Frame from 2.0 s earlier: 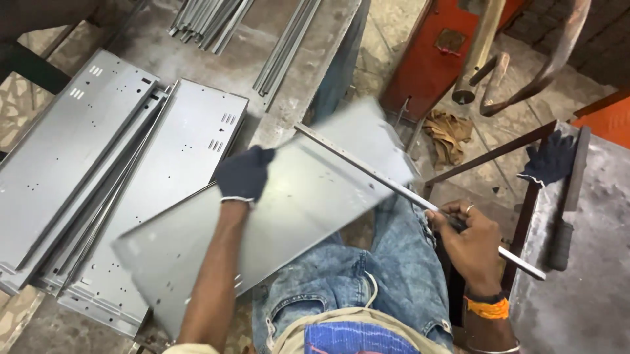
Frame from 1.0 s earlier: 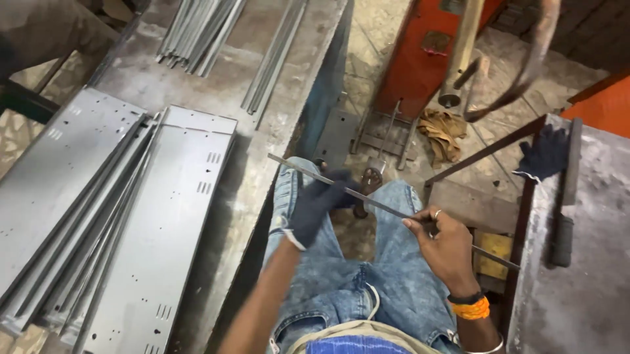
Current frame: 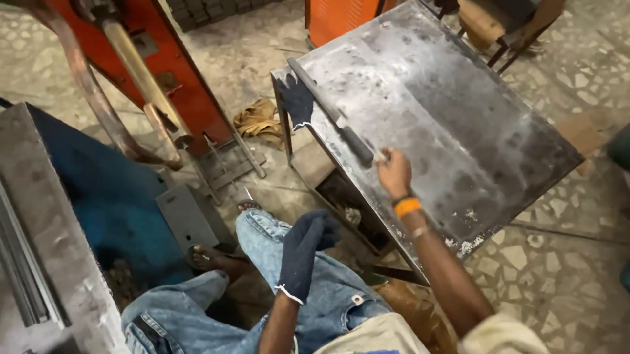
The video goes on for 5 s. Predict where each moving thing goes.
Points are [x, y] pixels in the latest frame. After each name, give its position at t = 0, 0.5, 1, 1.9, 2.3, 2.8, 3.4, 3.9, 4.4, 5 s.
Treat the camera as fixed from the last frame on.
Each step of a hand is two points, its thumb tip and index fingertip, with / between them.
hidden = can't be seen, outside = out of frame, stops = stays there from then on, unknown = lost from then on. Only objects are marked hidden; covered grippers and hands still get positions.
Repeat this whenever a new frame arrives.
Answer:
long thin metal bar: [317, 162] [360, 115] stops
flat file with black handle: [330, 111] [328, 106] [252, 116] [219, 223] [189, 189] [198, 181] [222, 219] [218, 216] [199, 197] [193, 172]
left hand: [317, 221]/[327, 213] [295, 215]/[305, 210] [116, 153]/[121, 148] [140, 152]/[164, 141] [109, 120]/[137, 116] [127, 118]/[153, 115] [151, 156]/[173, 148] [132, 144]/[152, 136] [123, 129]/[141, 119] [120, 115]/[142, 107]
right hand: [376, 158]/[381, 150] [345, 143]/[352, 127] [271, 170]/[258, 144] [219, 249]/[211, 254] [188, 216]/[185, 227] [201, 208]/[203, 223] [223, 244]/[221, 257] [209, 235]/[209, 249] [192, 218]/[191, 233] [190, 203]/[190, 217]

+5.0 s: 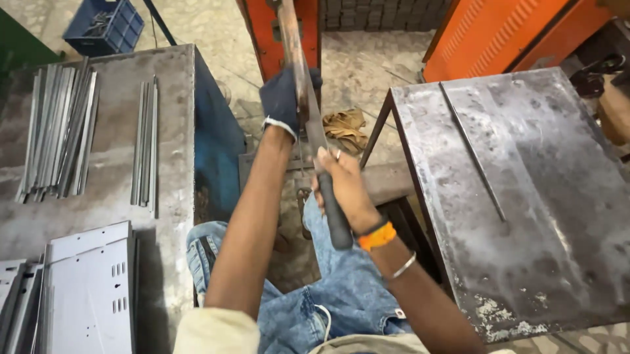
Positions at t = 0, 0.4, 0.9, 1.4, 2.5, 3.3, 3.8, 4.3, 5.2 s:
flat file with black handle: [316, 138] [318, 155] [342, 139] [322, 142] [297, 131] [287, 123] [305, 108] [297, 114] [306, 145]
left hand: [293, 70]/[307, 70] [287, 80]/[304, 82] [291, 105]/[306, 109] [290, 74]/[307, 79] [245, 138]/[250, 133] [236, 145]/[249, 130] [279, 134]/[282, 126] [251, 147]/[260, 133] [278, 60]/[295, 57]
right hand: [323, 157]/[314, 169] [323, 169]/[319, 184] [403, 192]/[386, 159] [346, 211]/[342, 174] [365, 123]/[348, 107] [352, 96]/[333, 81] [344, 87]/[324, 76] unknown

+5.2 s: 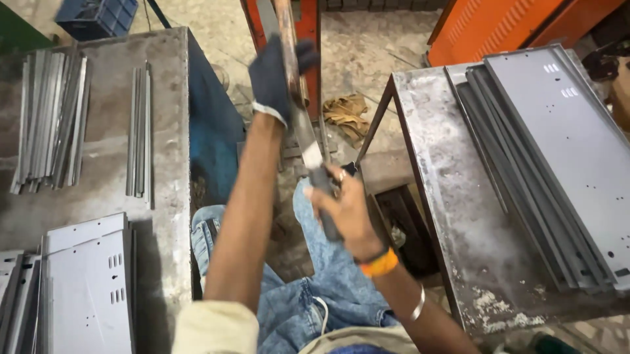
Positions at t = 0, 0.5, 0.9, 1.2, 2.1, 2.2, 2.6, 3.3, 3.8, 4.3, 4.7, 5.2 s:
long thin metal bar: [475, 140] [475, 140] [475, 140] [475, 140] [475, 140] [475, 140] [486, 129] [549, 145] [478, 142] [525, 122] [415, 58] [468, 88]
flat file with black handle: [303, 133] [301, 119] [313, 154] [319, 109] [447, 141] stops
grey vented sheet-metal panel: [576, 157] [576, 157] [576, 157] [576, 157] [576, 157] [576, 157] [576, 157] [576, 157] outside [595, 151] [381, 137] [305, 119]
left hand: [273, 39]/[291, 36] [276, 36]/[294, 36] [291, 58]/[309, 55] [258, 61]/[272, 59] [360, 174]/[368, 174] [360, 175]/[369, 175] [371, 175]/[378, 175] [420, 173]/[428, 177] [513, 209]/[511, 201] [432, 189]/[432, 170] [329, 187]/[324, 165] [224, 135]/[202, 116]
right hand: [307, 196]/[314, 171] [312, 143]/[298, 144] [320, 164]/[305, 166] [331, 130]/[312, 136] [449, 170]/[455, 160] [448, 173]/[458, 158] [475, 139]/[486, 136] [549, 158]/[578, 148] [511, 162]/[520, 162] [550, 164]/[558, 164] [426, 140]/[422, 124] [479, 104]/[484, 86]

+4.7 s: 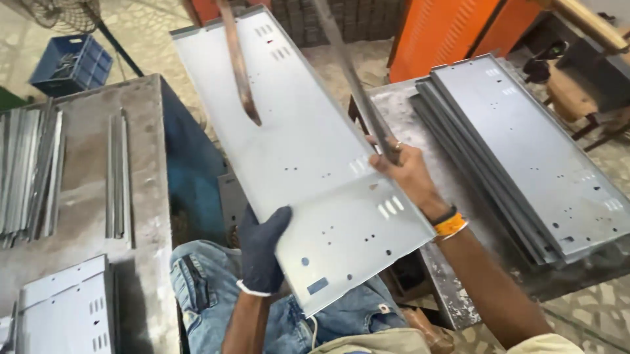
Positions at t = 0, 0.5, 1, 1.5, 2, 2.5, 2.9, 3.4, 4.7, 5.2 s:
long thin metal bar: [356, 88] [403, 108] [278, 104] [278, 90] [297, 88] [301, 88] [291, 87] [274, 89] [273, 94] [263, 95]
grey vented sheet-metal panel: [300, 157] [265, 152] [282, 152] [275, 150] [278, 153] [280, 152] [285, 147] [281, 149] [276, 153] [274, 151]
narrow metal channel strip: hidden hidden hidden hidden [111, 180] [118, 180] [121, 186] [41, 167] [270, 91] [264, 93]
left hand: [289, 210]/[284, 191] [189, 175]/[169, 160] [183, 150]/[163, 105] [149, 105]/[145, 98] [125, 229]/[121, 231] [136, 233]/[128, 239] [126, 234]/[131, 233] [7, 296]/[18, 285] [132, 129]/[136, 126] [136, 126]/[134, 112]
right hand: [373, 157]/[371, 144] [412, 121]/[414, 105] [301, 98]/[313, 84] [303, 90]/[305, 83] [314, 96]/[314, 85] [317, 96]/[318, 84] [304, 87]/[305, 78] [290, 82]/[293, 77] [302, 88]/[295, 78] [294, 90]/[283, 82]

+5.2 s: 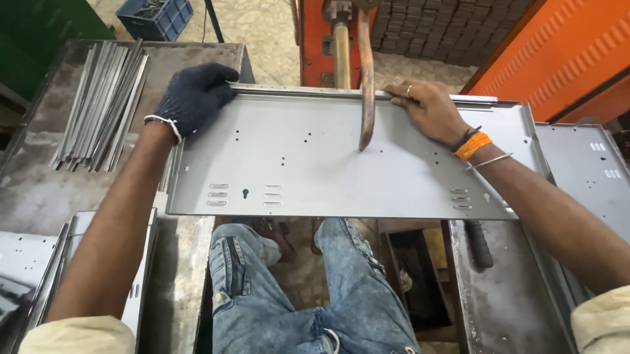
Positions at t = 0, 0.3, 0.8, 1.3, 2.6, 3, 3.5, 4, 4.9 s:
long thin metal bar: [364, 96] [365, 98] [371, 104] [362, 114] [426, 139] [423, 145] [469, 151] [449, 139] [312, 126]
grey vented sheet-metal panel: [354, 155] [356, 156] [355, 161] [353, 180] [410, 206] [418, 212] [460, 217] [451, 207] [292, 195]
narrow metal channel strip: [359, 92] [362, 94] [368, 98] [362, 108] [416, 134] [417, 140] [463, 144] [443, 132] [301, 119]
left hand: [233, 92]/[234, 77] [226, 84]/[234, 73] [245, 97]/[240, 91] [232, 115]/[230, 110] [289, 137]/[287, 132] [300, 145]/[297, 139] [337, 121]/[332, 126] [334, 126]/[314, 127] [295, 131]/[288, 115]
right hand: [396, 99]/[387, 87] [396, 100]/[390, 90] [397, 102]/[390, 92] [393, 113]/[410, 119] [427, 142]/[446, 144] [432, 147]/[446, 145] [476, 152]/[492, 150] [459, 143]/[477, 138] [384, 132]/[397, 133]

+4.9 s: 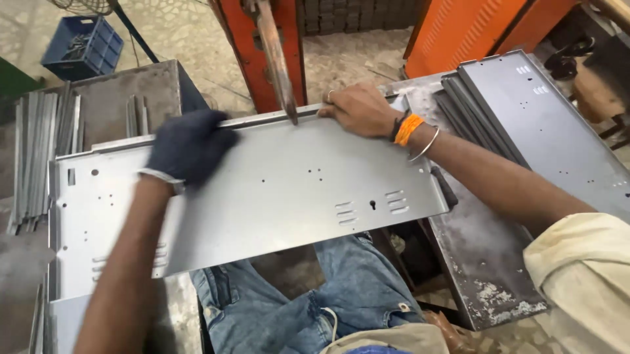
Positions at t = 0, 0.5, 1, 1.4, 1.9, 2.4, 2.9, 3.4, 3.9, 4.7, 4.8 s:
long thin metal bar: [251, 123] [257, 130] [199, 150] [206, 152] [229, 189] [197, 157] [189, 161] [189, 177] [251, 221] [282, 218] [282, 221]
grey vented sheet-metal panel: [251, 195] [260, 206] [183, 229] [200, 229] [227, 255] [181, 236] [177, 241] [181, 257] [237, 285] [239, 285] [241, 289]
narrow metal channel strip: [241, 120] [238, 133] [174, 152] [181, 157] [208, 195] [168, 159] [161, 167] [165, 180] [217, 236] [213, 246] [213, 248]
left hand: [233, 133]/[223, 119] [270, 134]/[254, 134] [221, 151]/[197, 155] [223, 164]/[200, 169] [247, 194]/[218, 201] [214, 159]/[189, 166] [203, 165]/[180, 170] [209, 177]/[181, 183] [266, 227]/[235, 234] [272, 235]/[244, 234] [272, 237]/[244, 236]
right hand: [322, 110]/[335, 109] [317, 118]/[329, 114] [342, 117]/[331, 112] [348, 118]/[340, 120] [347, 149]/[343, 140] [333, 116]/[325, 117] [326, 122]/[328, 123] [324, 131]/[321, 131] [332, 207]/[324, 183] [324, 204]/[321, 199] [319, 207]/[311, 199]

